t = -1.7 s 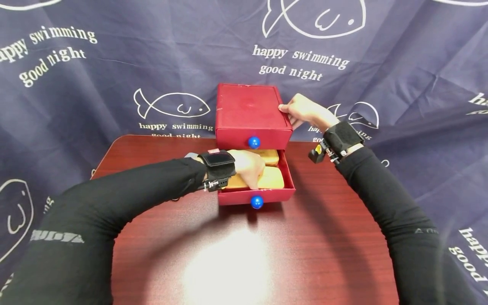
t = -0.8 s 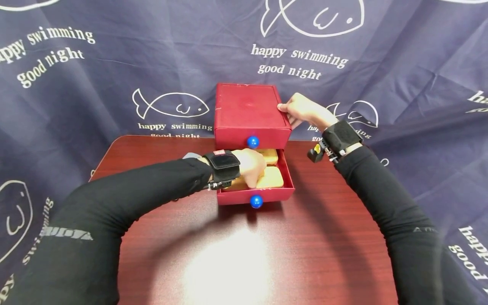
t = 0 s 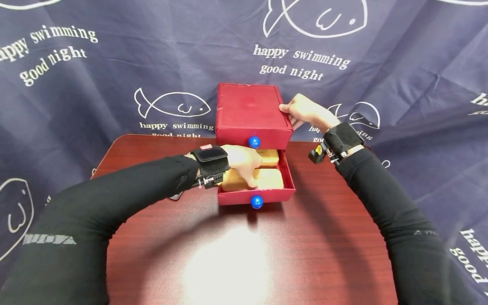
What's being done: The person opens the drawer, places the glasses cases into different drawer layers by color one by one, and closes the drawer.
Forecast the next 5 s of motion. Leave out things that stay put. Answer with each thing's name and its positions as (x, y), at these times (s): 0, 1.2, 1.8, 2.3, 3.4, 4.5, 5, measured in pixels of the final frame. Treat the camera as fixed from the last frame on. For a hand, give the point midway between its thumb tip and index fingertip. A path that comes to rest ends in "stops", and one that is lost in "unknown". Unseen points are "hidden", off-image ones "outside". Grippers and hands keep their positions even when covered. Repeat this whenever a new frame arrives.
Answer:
red drawer with blue knob: (255, 183) (255, 183) (255, 183) (255, 183) (254, 182) (254, 174) (252, 169)
left hand: (258, 181) (271, 205) (264, 211) (261, 209) (264, 205) (259, 192) (258, 185)

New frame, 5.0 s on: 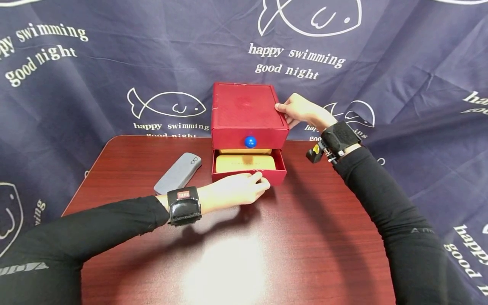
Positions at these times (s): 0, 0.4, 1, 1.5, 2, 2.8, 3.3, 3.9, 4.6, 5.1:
red drawer with blue knob: (249, 169) (248, 165) (247, 162) stops
left hand: (255, 185) (253, 176) (253, 169) (252, 164) (252, 163) (250, 162) (250, 170) (251, 188) (246, 180) (248, 178)

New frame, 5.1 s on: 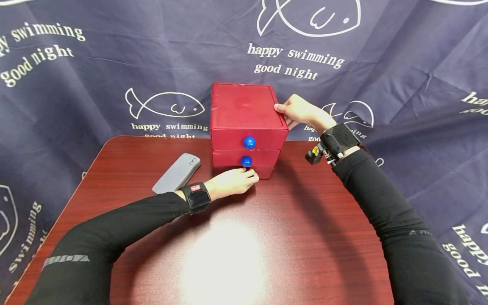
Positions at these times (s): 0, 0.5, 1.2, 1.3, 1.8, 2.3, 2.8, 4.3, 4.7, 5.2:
red drawer with blue knob: (244, 173) (244, 173) (244, 175) (244, 177) (245, 183) (246, 187) (246, 192) (246, 202) stops
left hand: (247, 179) (248, 179) (249, 182) (249, 185) (251, 198) (253, 209) (252, 218) (253, 242) (254, 242) (259, 217)

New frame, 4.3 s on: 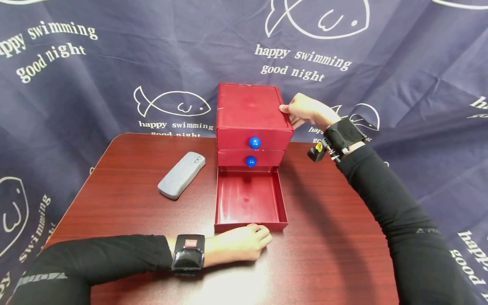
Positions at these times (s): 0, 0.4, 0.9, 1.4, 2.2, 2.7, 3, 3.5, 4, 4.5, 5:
left hand: (256, 241) (257, 241) (263, 216) (242, 166) (192, 163) (187, 166) (186, 169) (185, 170) (184, 175) (184, 176) (181, 179)

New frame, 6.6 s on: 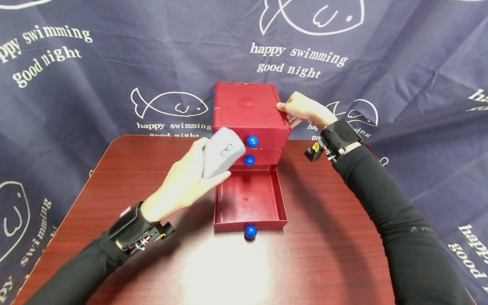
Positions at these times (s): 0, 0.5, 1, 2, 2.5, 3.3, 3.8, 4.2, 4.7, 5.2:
gray glasses case: (213, 163) (237, 183) (245, 188) (245, 193) (246, 190) stops
left hand: (216, 159) (238, 186) (245, 193) (247, 197) (249, 195) stops

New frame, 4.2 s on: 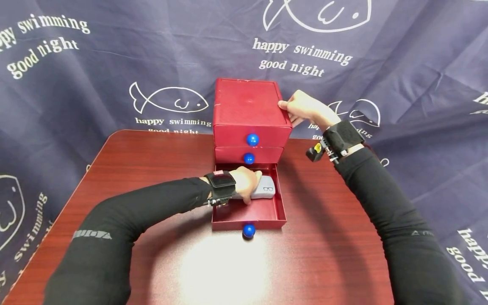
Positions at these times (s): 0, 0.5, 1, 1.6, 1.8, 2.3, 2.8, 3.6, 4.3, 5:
left hand: (249, 193) (250, 193) (248, 193) (248, 192) (250, 191) (261, 201) (269, 228) (253, 247) (253, 242) (256, 241)

